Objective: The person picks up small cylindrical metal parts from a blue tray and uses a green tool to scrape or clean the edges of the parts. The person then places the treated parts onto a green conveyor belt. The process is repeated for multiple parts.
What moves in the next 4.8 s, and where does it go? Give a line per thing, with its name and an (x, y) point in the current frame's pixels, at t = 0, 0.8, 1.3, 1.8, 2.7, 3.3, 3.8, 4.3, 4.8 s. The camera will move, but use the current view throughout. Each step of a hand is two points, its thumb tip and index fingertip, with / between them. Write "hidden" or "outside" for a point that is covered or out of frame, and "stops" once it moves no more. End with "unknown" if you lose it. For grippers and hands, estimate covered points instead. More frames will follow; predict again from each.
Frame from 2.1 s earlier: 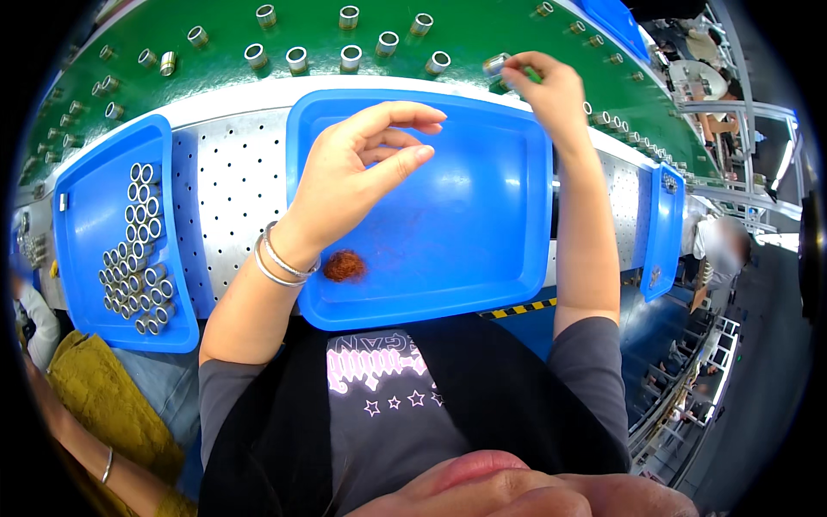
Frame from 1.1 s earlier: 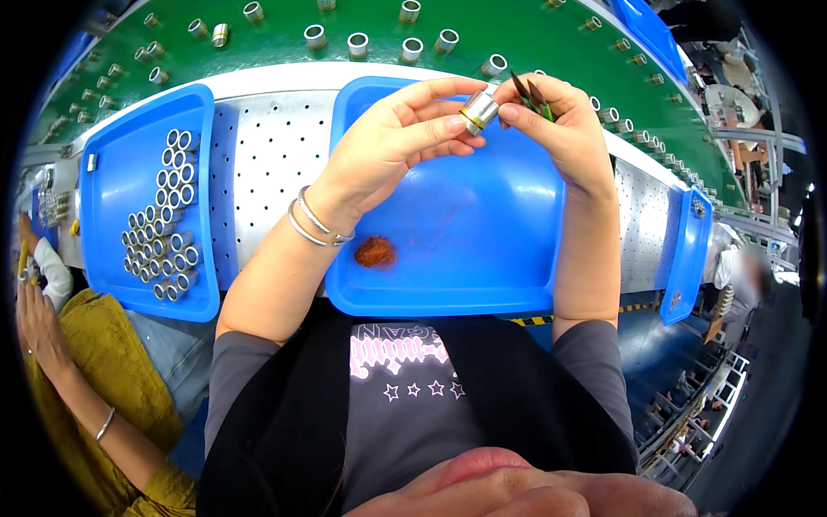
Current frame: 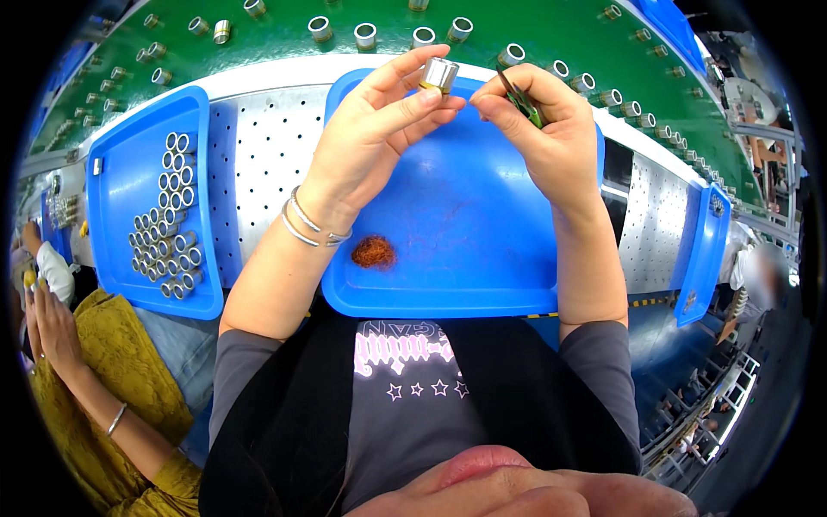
green thread snips: (522, 101) (552, 79) (558, 95) (592, 70) (537, 86) (500, 100) (513, 101) stops
cylindrical metal part: (439, 75) (457, 86) (456, 85) (485, 125) (438, 72) (443, 73) (444, 75) (449, 82) (450, 91)
left hand: (433, 86)/(441, 50) (450, 107)/(452, 57) (443, 100)/(450, 60) (469, 139)/(478, 81) (428, 87)/(432, 47) (436, 89)/(429, 43) (433, 89)/(431, 43) (436, 89)/(442, 54) (449, 100)/(455, 62)
right hand: (481, 103)/(482, 97) (513, 71)/(512, 73) (511, 88)/(508, 89) (559, 52)/(537, 53) (512, 86)/(508, 65) (474, 100)/(474, 79) (474, 98)/(480, 78) (483, 95)/(486, 75) (483, 94)/(486, 78)

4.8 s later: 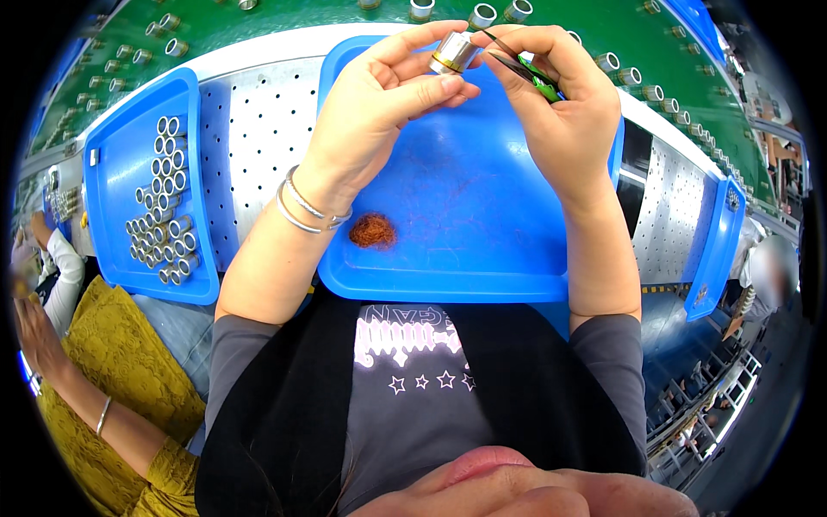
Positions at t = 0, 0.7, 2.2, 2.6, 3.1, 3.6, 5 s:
green thread snips: (527, 71) (566, 53) (594, 64) (514, 8) outside (535, 63) (544, 83)
cylindrical metal part: (454, 54) (447, 49) (514, 52) (487, 9) (518, 15) stops
cylindrical metal part: hidden hidden hidden outside outside (479, 76) (496, 102)
left hand: (455, 68)/(462, 28) (450, 63)/(462, 26) (482, 109)/(485, 45) (439, 49)/(465, 56) (439, 51)/(448, 25) (475, 99)/(477, 33) (481, 112)/(486, 45)
right hand: (494, 63)/(498, 44) (528, 39)/(535, 15) (550, 53)/(545, 41) (501, 12)/(506, 5) outside (492, 62)/(489, 36) (514, 86)/(512, 71)

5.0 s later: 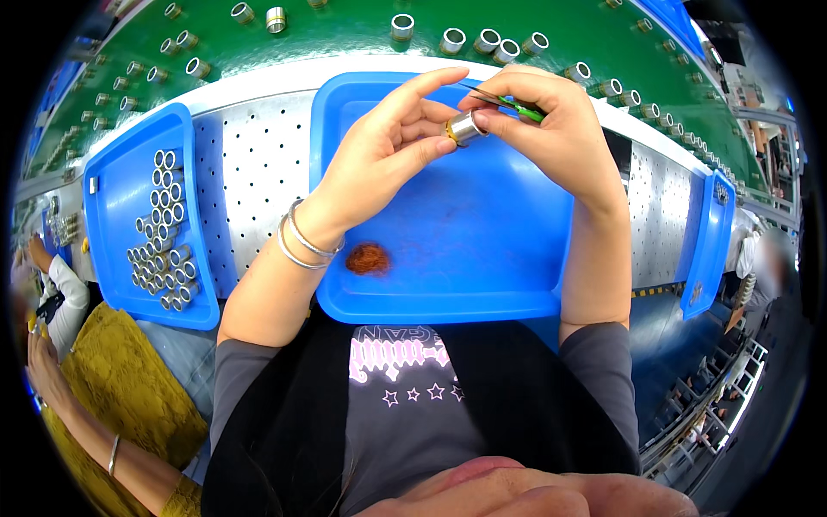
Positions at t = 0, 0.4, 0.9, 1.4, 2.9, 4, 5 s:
green thread snips: (509, 105) (547, 76) (631, 80) (663, 128) (482, 97) (500, 95) (541, 69)
cylindrical metal part: (465, 127) (450, 110) (433, 85) (431, 87) (419, 69) (422, 78) (419, 78)
left hand: (450, 138)/(453, 72) (445, 132)/(450, 78) (424, 103)/(430, 58) (420, 103)/(428, 59) (414, 96)/(410, 45) (397, 84)/(415, 52) (416, 96)/(421, 54)
right hand: (481, 111)/(478, 95) (500, 74)/(496, 80) (591, 55)/(569, 53) (632, 117)/(604, 90) (458, 98)/(458, 79) (457, 90)/(462, 69) (501, 67)/(507, 44)

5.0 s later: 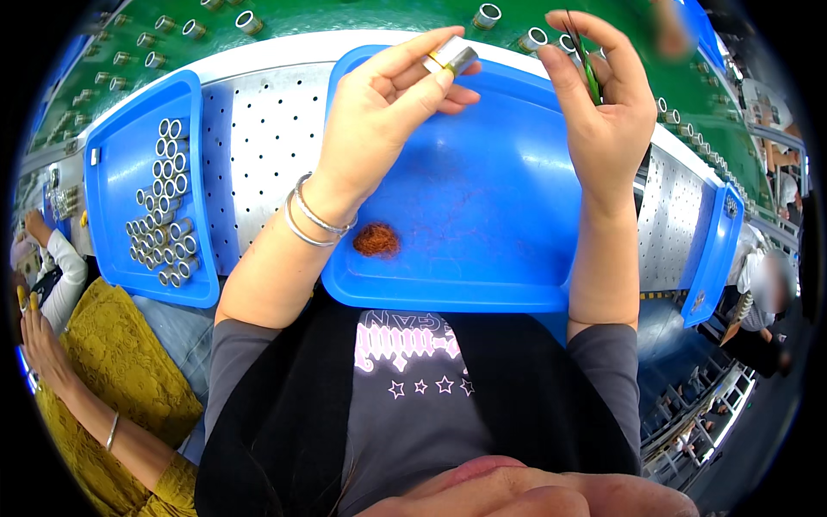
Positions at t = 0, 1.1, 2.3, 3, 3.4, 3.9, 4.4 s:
green thread snips: (584, 62) (525, 89) outside (541, 74) (565, 70) (542, 73) (550, 74)
cylindrical metal part: (451, 57) (449, 49) (484, 11) stops
cylindrical metal part: hidden hidden hidden (475, 72) (462, 60) (449, 55) (452, 54)
left hand: (452, 74)/(457, 32) (455, 78)/(444, 20) (481, 124)/(496, 106) (474, 101)/(475, 38) (450, 77)/(459, 36) (441, 67)/(449, 30) (431, 57)/(452, 28)
right hand: (543, 54)/(552, 32) (493, 83)/(493, 64) outside (498, 75)/(492, 52) (505, 73)/(502, 68) (492, 80)/(491, 72) (502, 80)/(499, 71)

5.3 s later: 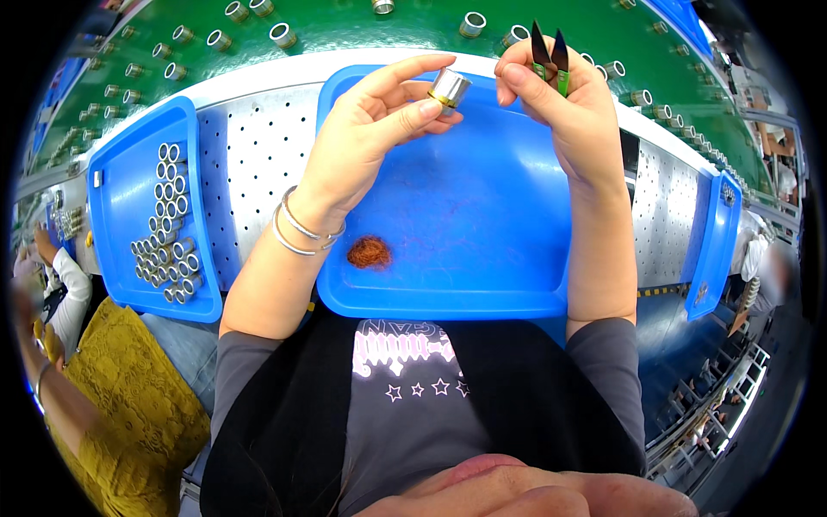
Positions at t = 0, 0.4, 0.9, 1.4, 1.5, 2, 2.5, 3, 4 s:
green thread snips: (550, 62) (566, 44) (650, 93) (624, 90) (562, 67) (492, 90) (494, 90) (472, 100) (504, 91)
cylindrical metal part: (448, 90) (467, 116) (432, 82) (437, 91) (424, 70) (424, 64) (428, 70) (432, 75) (434, 77)
left hand: (442, 109)/(446, 61) (456, 130)/(464, 74) (422, 96)/(430, 53) (433, 108)/(438, 63) (420, 88)/(424, 48) (419, 82)/(418, 39) unknown
right hand: (506, 73)/(499, 70) (532, 38)/(517, 35) (618, 82)/(600, 68) (633, 71)/(597, 17) (570, 58)/(539, 17) (467, 90)/(467, 74) (470, 89)/(470, 73) (448, 110)/(454, 87) (471, 88)/(474, 74)

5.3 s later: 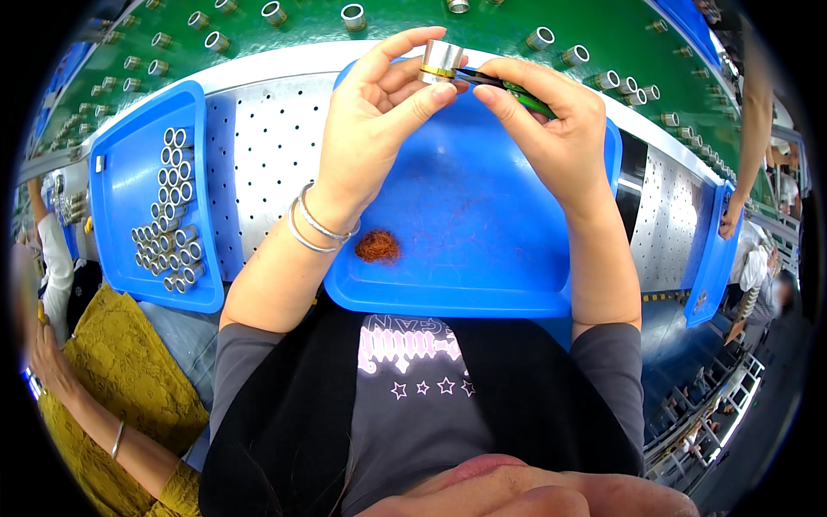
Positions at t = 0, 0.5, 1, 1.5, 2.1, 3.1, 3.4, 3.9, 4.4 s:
green thread snips: (509, 89) (514, 90) (555, 50) (533, 38) (691, 192) (672, 186) (675, 182) (664, 179) (659, 180)
cylindrical metal part: (441, 62) (438, 66) (514, 42) (474, 23) stops
left hand: (450, 86)/(441, 32) (453, 94)/(441, 36) (465, 109)/(466, 62) (441, 93)/(447, 64) (424, 94)/(435, 64) (449, 103)/(460, 92) (469, 110)/(476, 99) (461, 128)/(471, 108) (448, 122)/(458, 103)
right hand: (479, 96)/(484, 71) (484, 93)/(487, 71) (514, 46)/(511, 37) (528, 47)/(522, 30) (690, 180)/(675, 176) (667, 170)/(661, 171) (670, 166)/(665, 170) (661, 169)/(661, 170) (655, 169)/(658, 168)

